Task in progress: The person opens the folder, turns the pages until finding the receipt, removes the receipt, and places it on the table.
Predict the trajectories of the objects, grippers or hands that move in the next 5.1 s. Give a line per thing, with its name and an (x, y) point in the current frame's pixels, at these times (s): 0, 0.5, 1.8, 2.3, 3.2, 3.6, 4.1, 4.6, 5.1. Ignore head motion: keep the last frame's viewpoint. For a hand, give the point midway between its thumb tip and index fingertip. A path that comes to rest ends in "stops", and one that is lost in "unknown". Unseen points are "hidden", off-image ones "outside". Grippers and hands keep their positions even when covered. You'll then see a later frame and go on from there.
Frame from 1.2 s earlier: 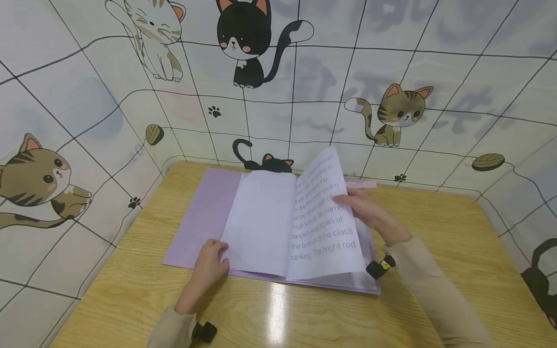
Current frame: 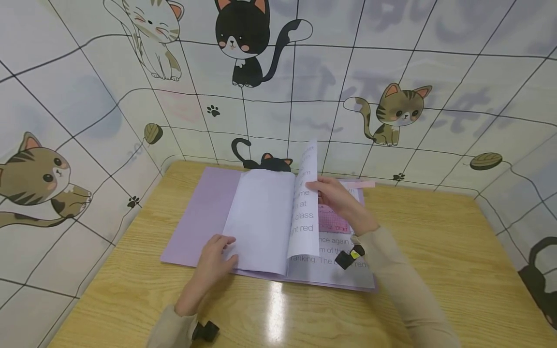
white printed page: (304, 209) (298, 208) (280, 209) (273, 218) (262, 216) (260, 220) stops
left hand: (239, 249) (259, 247) (268, 239) (252, 237) (228, 239) (224, 242) (224, 249) (224, 254) (225, 254)
right hand: (308, 182) (301, 182) (283, 187) (286, 190) (303, 190) (313, 190) (327, 192) (342, 193) (351, 194)

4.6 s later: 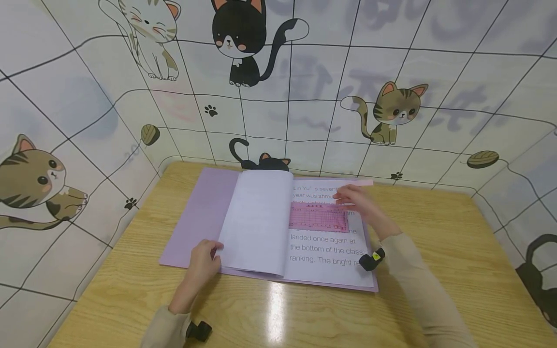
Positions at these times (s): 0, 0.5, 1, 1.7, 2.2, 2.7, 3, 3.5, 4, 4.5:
pink paper receipt: (319, 217) (319, 217) (319, 217) (316, 217) (318, 217) (319, 218) (320, 218) (323, 216) (325, 216) (335, 214)
right hand: (340, 192) (349, 193) (351, 200) (348, 203) (345, 207) (340, 211) (341, 210) (344, 208) (347, 207) (357, 206)

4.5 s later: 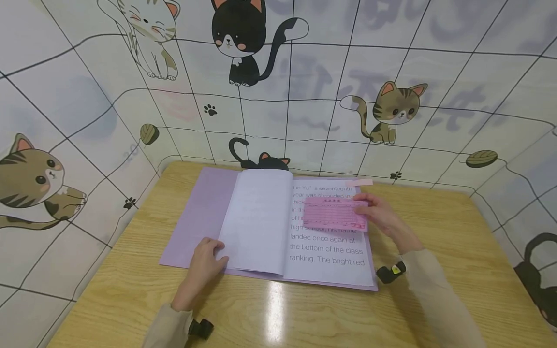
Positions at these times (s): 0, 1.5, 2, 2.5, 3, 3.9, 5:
pink paper receipt: (335, 214) (387, 221) (408, 229) (416, 236) (413, 238) (409, 240) (408, 240)
right hand: (356, 206) (411, 215) (433, 224) (441, 229) unknown

